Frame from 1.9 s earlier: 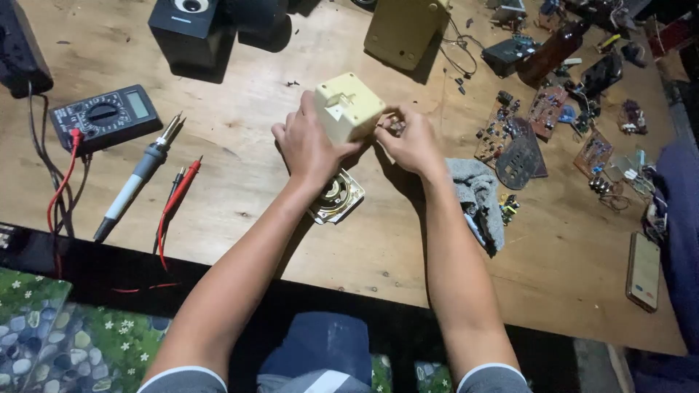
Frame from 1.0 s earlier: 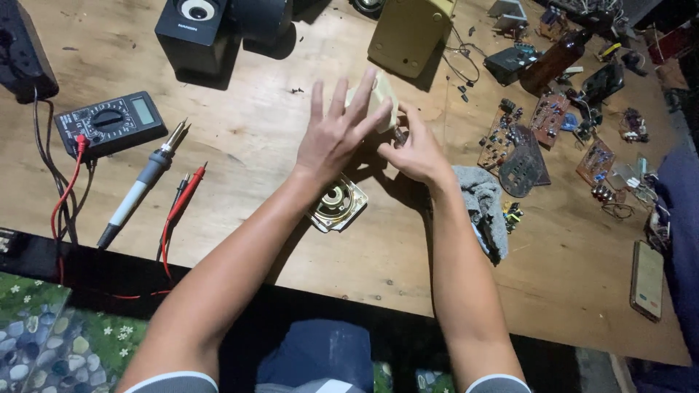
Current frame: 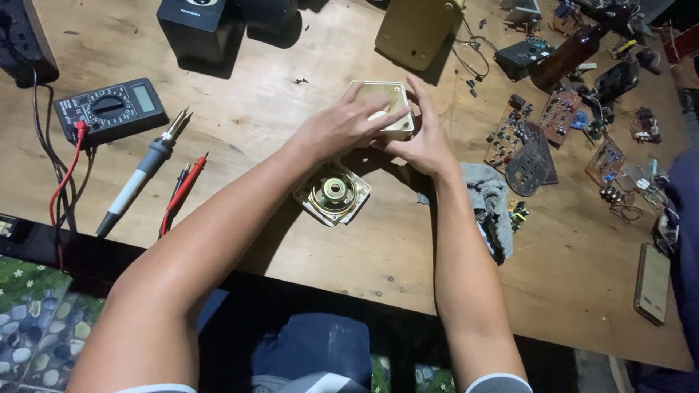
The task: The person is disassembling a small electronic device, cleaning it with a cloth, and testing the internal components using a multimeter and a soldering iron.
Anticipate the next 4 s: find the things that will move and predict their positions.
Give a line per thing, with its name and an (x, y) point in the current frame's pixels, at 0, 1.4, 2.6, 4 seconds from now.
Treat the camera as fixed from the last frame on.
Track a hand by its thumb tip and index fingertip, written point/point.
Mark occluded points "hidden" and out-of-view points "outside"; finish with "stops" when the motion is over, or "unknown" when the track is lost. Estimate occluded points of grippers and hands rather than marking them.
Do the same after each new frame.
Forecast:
left hand: (386, 129)/(408, 110) (307, 210)/(291, 189) (282, 217)/(290, 196) (281, 215)/(290, 196)
right hand: (385, 140)/(418, 74) (395, 135)/(409, 122) (359, 159)/(352, 143) (345, 179)/(346, 167)

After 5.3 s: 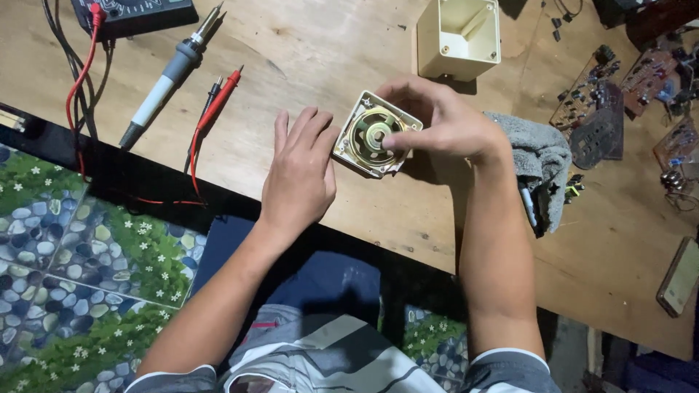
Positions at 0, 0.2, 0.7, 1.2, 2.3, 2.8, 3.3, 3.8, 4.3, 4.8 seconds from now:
speaker driver on square cream plate: (377, 136) (377, 139) (372, 134) (326, 150) (361, 230) (360, 228) (354, 229) (338, 203) (355, 207) (294, 149)
grey cleaning cloth: (537, 162) (537, 162) (537, 162) (537, 162) (351, 202) (393, 181) (407, 174) (403, 198) (421, 193) (449, 195)
left hand: (324, 152)/(338, 134) (320, 157)/(339, 135) (311, 128)/(329, 109) (285, 122)/(318, 147) (335, 200)/(351, 232) (335, 217)/(355, 230) (319, 217)/(344, 230) (275, 194)/(314, 195) (298, 163)/(333, 173) (210, 114)/(261, 120)
right hand: (378, 155)/(370, 102) (391, 112)/(381, 97) (389, 106)/(382, 94) (421, 98)/(419, 71) (382, 203)/(367, 173) (404, 217)/(397, 180) (408, 208)/(400, 186) (387, 226)/(391, 201) (398, 209)/(395, 198) (471, 176)/(486, 159)

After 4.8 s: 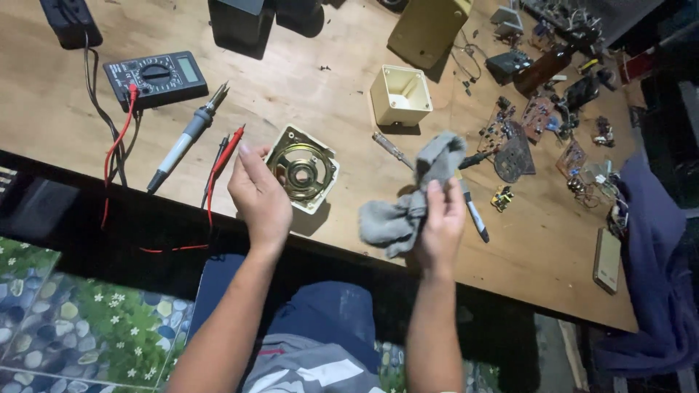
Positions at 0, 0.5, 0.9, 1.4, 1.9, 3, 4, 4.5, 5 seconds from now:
cream plastic speaker housing: (401, 96) (408, 96) (413, 104) (369, 200) (361, 235) (371, 245) (365, 222) (352, 211) (352, 216)
speaker driver on square cream plate: (301, 170) (294, 167) (291, 164) (282, 168) stops
grey cleaning cloth: (417, 196) (389, 103) (429, 108) (414, 179) (369, 214) (407, 231) (397, 190) (381, 216) (391, 208)
left hand: (241, 149)/(274, 153) (257, 131)/(276, 146) (278, 132)/(273, 130) (358, 185)/(364, 150) (375, 218)/(351, 215) (337, 233)/(340, 263) (333, 213)/(333, 247) (311, 207)/(326, 246) (311, 205)/(332, 234)
right hand: (430, 181)/(438, 170) (399, 128)/(403, 101) (421, 130)/(427, 117) (414, 202)/(403, 197) (378, 228)/(366, 197) (405, 242)/(400, 204) (417, 195)/(388, 175) (366, 234)/(360, 218) (379, 215)/(375, 199)

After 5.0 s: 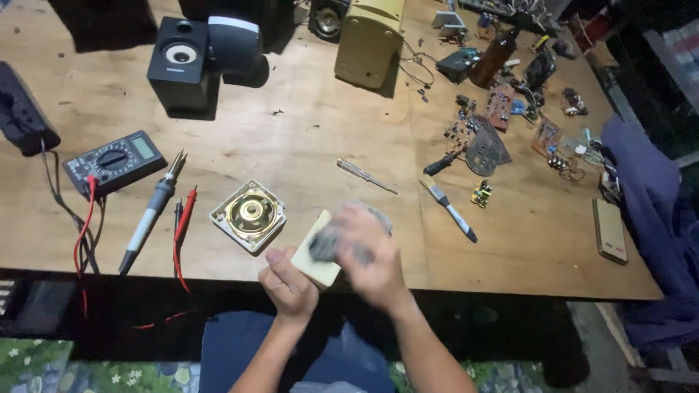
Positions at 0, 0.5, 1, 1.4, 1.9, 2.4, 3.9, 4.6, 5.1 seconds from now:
cream plastic speaker housing: (320, 251) (314, 261) (340, 270) (340, 267) (335, 275) (345, 270) (341, 253) (337, 224) (334, 229)
grey cleaning cloth: (349, 236) (341, 242) (362, 241) (372, 235) (362, 246) (375, 237) (371, 234) (370, 225) (385, 221)
left hand: (273, 251)/(307, 273) (269, 258)/(306, 270) (315, 256)/(327, 261) (296, 261)/(323, 279) (294, 262)/(328, 270) (306, 264)/(334, 275) (300, 241)/(322, 265) (295, 212)/(316, 235) (296, 212)/(333, 222)
right hand: (338, 247)/(331, 231) (322, 254)/(319, 242) (347, 263)/(336, 234) (354, 248)/(337, 226) (344, 279)/(324, 260) (375, 259)/(366, 227) (347, 266)/(331, 245) (336, 257)/(322, 231) (356, 233)/(343, 206)

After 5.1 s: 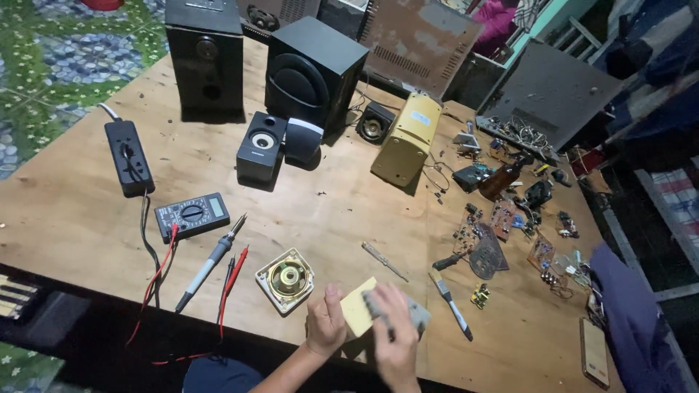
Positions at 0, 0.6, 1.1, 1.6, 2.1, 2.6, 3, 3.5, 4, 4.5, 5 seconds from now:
cream plastic speaker housing: (359, 309) (358, 303) (360, 304) (359, 302) (359, 310) (365, 312) (370, 300) (365, 298) (353, 313) stops
grey cleaning cloth: (402, 312) (394, 313) (395, 312) (397, 311) (399, 310) (402, 306) (399, 310) (398, 302) stops
left hand: (333, 289)/(357, 302) (326, 290)/(338, 313) (328, 289)/(337, 313) (326, 288)/(336, 308) (328, 291)/(343, 316) (348, 312)/(350, 325) (348, 297)/(353, 318) (332, 285)/(348, 302) (327, 289)/(341, 310) (342, 297)/(324, 292) (339, 299)/(327, 291)
right hand: (377, 317)/(371, 291) (348, 331)/(340, 313) (351, 342)/(340, 322) (344, 343)/(333, 332) (372, 318)/(378, 296) (379, 315)/(374, 295) (349, 339)/(346, 297) (350, 325)/(348, 291) (362, 301)/(363, 269) (361, 312)/(360, 279) (356, 325)/(357, 294)

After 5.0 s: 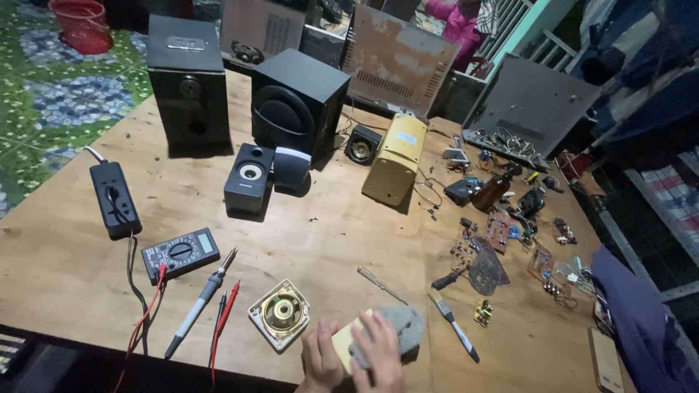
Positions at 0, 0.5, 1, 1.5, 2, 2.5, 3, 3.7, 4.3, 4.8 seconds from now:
cream plastic speaker housing: (349, 343) (365, 352) (369, 349) (374, 346) (371, 341) (366, 333) (345, 270) (322, 248) (324, 250) (329, 257)
grey cleaning cloth: (394, 332) (397, 322) (401, 308) (408, 310) (414, 323) (405, 323) stops
left hand: (337, 331)/(322, 323) (335, 331)/(354, 355) (354, 332)/(364, 344) (340, 318)/(357, 351) (331, 315)/(344, 350) (335, 312)/(349, 333) (302, 330)/(266, 283) (300, 315)/(259, 279) (302, 311)/(255, 282) (302, 320)/(255, 286)
right hand: (354, 360)/(353, 327) (375, 333)/(370, 316) (368, 333)/(355, 312) (392, 336)/(387, 312) (449, 328)/(449, 315) (348, 367)/(376, 309) (341, 287)/(361, 243) (320, 273)/(351, 221) (320, 277)/(351, 226) (326, 282)/(351, 234)

